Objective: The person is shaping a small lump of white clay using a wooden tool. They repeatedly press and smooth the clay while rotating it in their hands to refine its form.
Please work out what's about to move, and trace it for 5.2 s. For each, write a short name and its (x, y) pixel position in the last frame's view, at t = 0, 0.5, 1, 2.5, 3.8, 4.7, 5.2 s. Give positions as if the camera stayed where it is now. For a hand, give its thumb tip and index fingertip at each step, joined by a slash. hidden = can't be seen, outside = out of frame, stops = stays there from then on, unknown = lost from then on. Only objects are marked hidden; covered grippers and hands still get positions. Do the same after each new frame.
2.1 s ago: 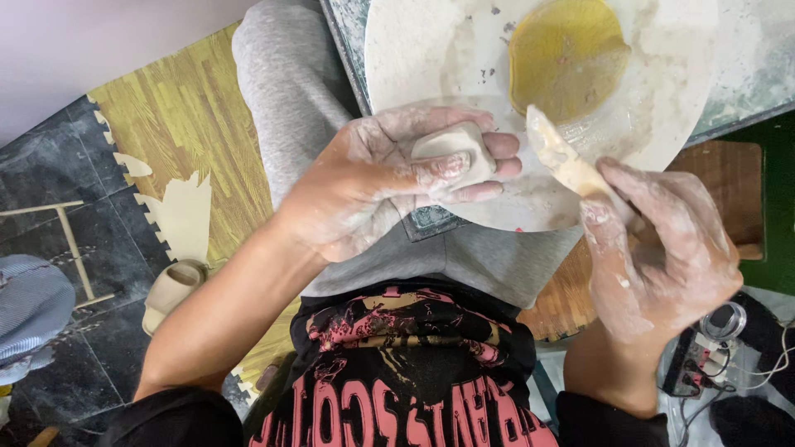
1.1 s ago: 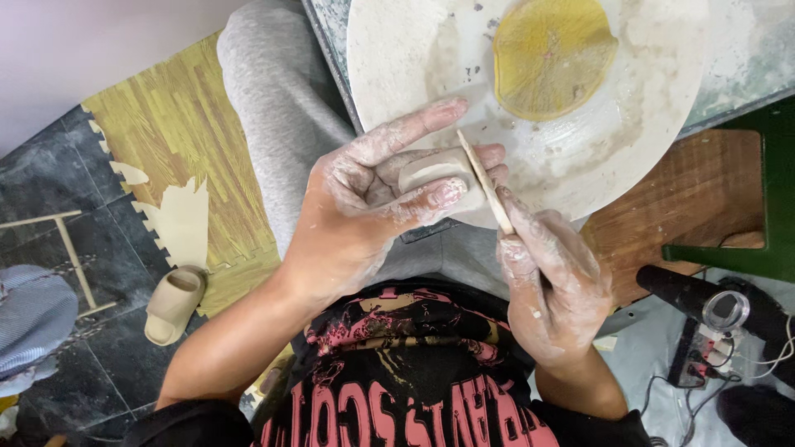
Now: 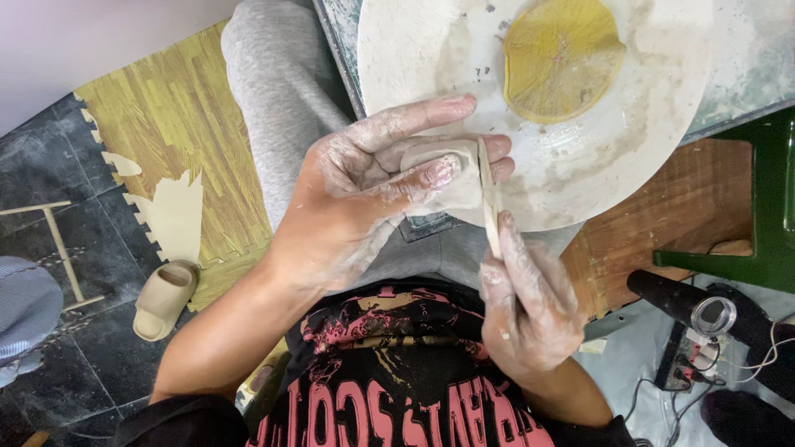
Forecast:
small white clay block: (445, 175) (440, 178) (418, 168) (432, 138) (471, 177) (463, 168) (450, 138)
wooden sculpting tool: (491, 216) (522, 218) (569, 240) (552, 225) (565, 191) (537, 190) (540, 232)
left hand: (432, 178)/(459, 104) (431, 189)/(448, 94) (387, 178)/(433, 85) (413, 146)/(445, 65) (451, 184)/(471, 124) (438, 160)/(475, 110) (432, 133)/(453, 86)
right hand: (493, 264)/(513, 231) (535, 259)/(550, 228) (555, 263)/(591, 228) (546, 257)/(569, 230) (562, 219)/(590, 188) (548, 224)/(558, 217) (549, 252)/(559, 231)

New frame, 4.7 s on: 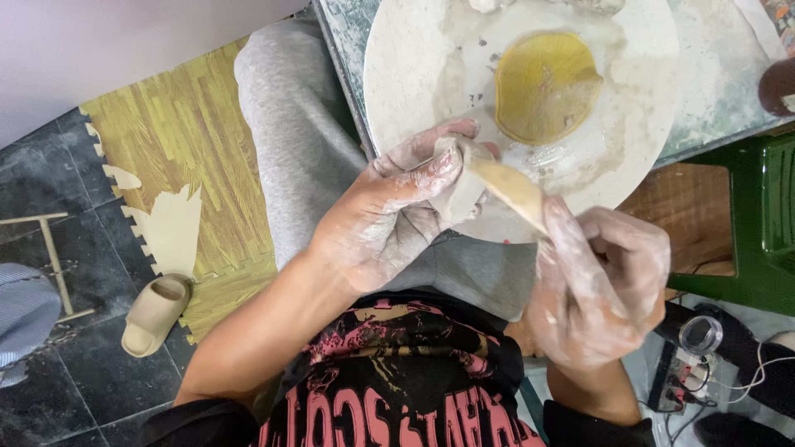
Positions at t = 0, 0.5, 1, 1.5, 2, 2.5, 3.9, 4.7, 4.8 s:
small white clay block: (461, 181) (449, 155) (464, 169) (464, 197) (459, 203) (461, 201) (449, 210) (451, 199) (446, 197)
wooden sculpting tool: (528, 202) (532, 241) (519, 226) (548, 220) (551, 221) (569, 213) (514, 224) (516, 210) (511, 213)
left hand: (438, 173)/(471, 130) (433, 149)/(452, 109) (427, 152)/(465, 127) (446, 174)/(484, 156) (438, 187)/(477, 165) (437, 180)/(476, 158) (464, 237)/(472, 169) (471, 226)/(482, 169) (467, 224)/(475, 168)
right hand: (539, 235)/(547, 225) (540, 261)/(549, 240) (544, 238)/(561, 217) (581, 233)/(595, 211) (589, 250)/(601, 234) (614, 215)/(626, 202) (559, 258)/(549, 236) (553, 242)/(557, 226) (550, 244)/(538, 230)

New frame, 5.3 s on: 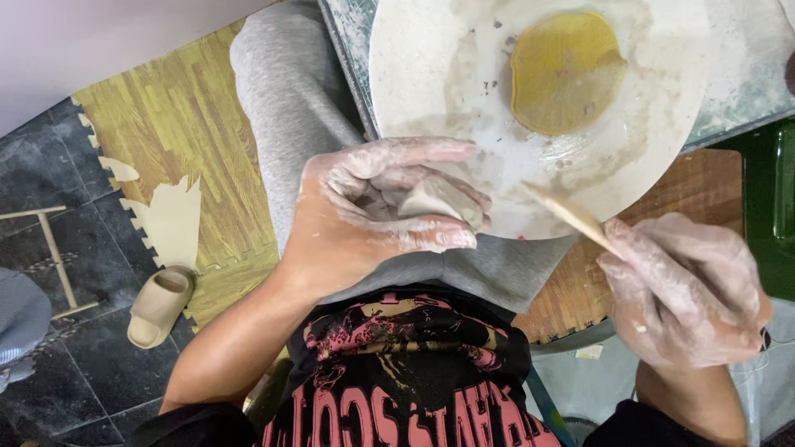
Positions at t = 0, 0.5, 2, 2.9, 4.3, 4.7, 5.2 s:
small white clay block: (440, 202) (437, 204) (427, 190) (422, 181) (442, 183) (440, 189) (450, 194)
wooden sculpting tool: (586, 225) (502, 219) (473, 223) (465, 212) (521, 204) (508, 206) (531, 210)
left hand: (457, 237)/(464, 152) (466, 234)/(462, 140) (438, 201)/(426, 158) (397, 159)/(426, 123) (428, 178)/(439, 141) (420, 178)/(440, 138) (432, 186)/(446, 140)
right hand: (591, 244)/(608, 221) (543, 262)/(541, 246) (478, 266)/(493, 241) (471, 275)/(494, 246) (526, 256)/(536, 234) (531, 264)/(523, 244) (546, 255)/(579, 228)

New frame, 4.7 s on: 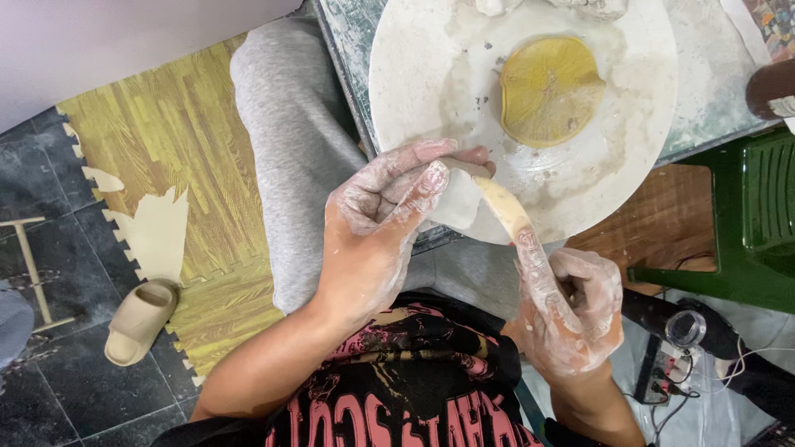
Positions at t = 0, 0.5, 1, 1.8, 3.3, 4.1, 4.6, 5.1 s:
small white clay block: (453, 195) (462, 200) (464, 211) (443, 204) (441, 179) (442, 182) (479, 157) (482, 149)
wooden sculpting tool: (512, 215) (535, 219) (531, 229) (547, 269) (468, 212) (449, 274) (583, 237) (590, 214)
left hand: (436, 184)/(455, 147) (446, 192)/(459, 149) (444, 191)/(467, 156) (425, 182)/(452, 155) (426, 169)/(424, 137) (422, 167)/(445, 139) (512, 150)/(514, 92) (459, 138)/(480, 110)
right hand: (532, 271)/(527, 251) (547, 262)/(582, 236) (555, 280)/(545, 260) (589, 305)/(574, 284) (467, 260)/(487, 239) (501, 314)/(487, 288) (579, 275)/(597, 243) (594, 254)/(620, 230)

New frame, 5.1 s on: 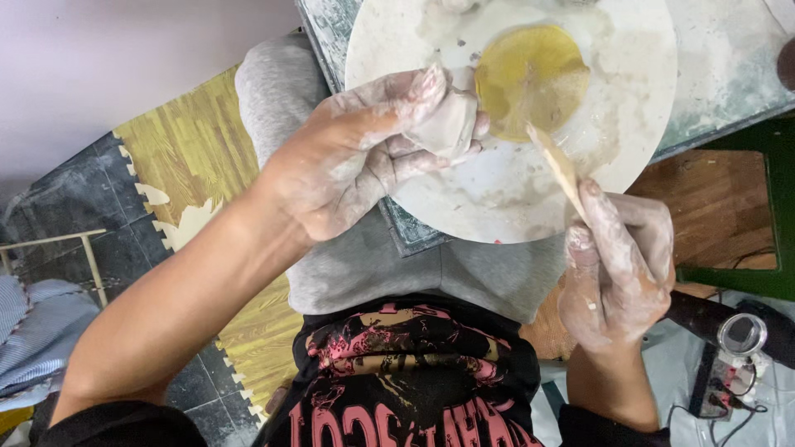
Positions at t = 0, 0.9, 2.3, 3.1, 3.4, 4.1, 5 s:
small white clay block: (445, 122) (458, 127) (440, 146) (450, 164) (441, 186) (437, 214) (446, 178)
wooden sculpting tool: (568, 184) (484, 190) (493, 174) (461, 228) (516, 262) (547, 264) (462, 262)
left hand: (413, 109)/(444, 84) (436, 126)/(453, 96) (426, 144)/(451, 116) (427, 162)/(455, 142) (425, 181)/(456, 151) (413, 216)/(438, 174) (424, 177)/(458, 120)
right hand: (576, 226)/(597, 197) (502, 233)/(508, 213) (523, 221)/(521, 203) (501, 269)/(510, 245) (527, 271)/(541, 260) (545, 272)/(558, 265) (511, 297)/(517, 277)

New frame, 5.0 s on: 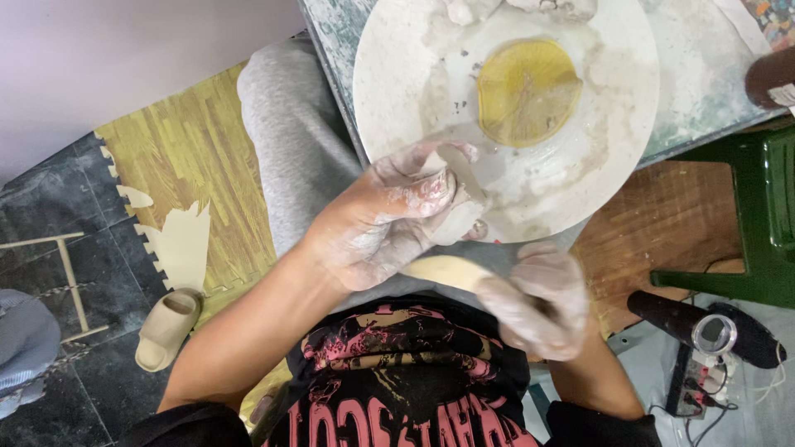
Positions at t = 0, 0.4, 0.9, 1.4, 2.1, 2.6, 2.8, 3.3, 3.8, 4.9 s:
small white clay block: (452, 196) (445, 204) (432, 167) (447, 177) (458, 168) (455, 183) (455, 183) (453, 189) (464, 203) (456, 210)
wooden sculpting tool: (465, 274) (555, 249) (542, 225) (530, 225) (524, 232) (533, 233) (550, 237) (568, 230) (513, 252) (553, 232)
left hand: (432, 195)/(463, 140) (439, 222)/(446, 179) (450, 188)/(448, 132) (431, 162)/(454, 134) (426, 182)/(448, 135) (427, 184)/(449, 137) (429, 185)/(451, 138) (423, 190)/(456, 154) (446, 208)/(475, 203) (439, 207)/(477, 182)
right hand: (512, 309)/(518, 289) (566, 291)/(580, 250) (560, 262)/(578, 235) (559, 243)/(561, 228) (558, 243)/(571, 222) (569, 245)/(581, 230) (584, 246)/(595, 235) (605, 240)/(623, 221) (538, 261)/(564, 239) (594, 259)/(611, 247)

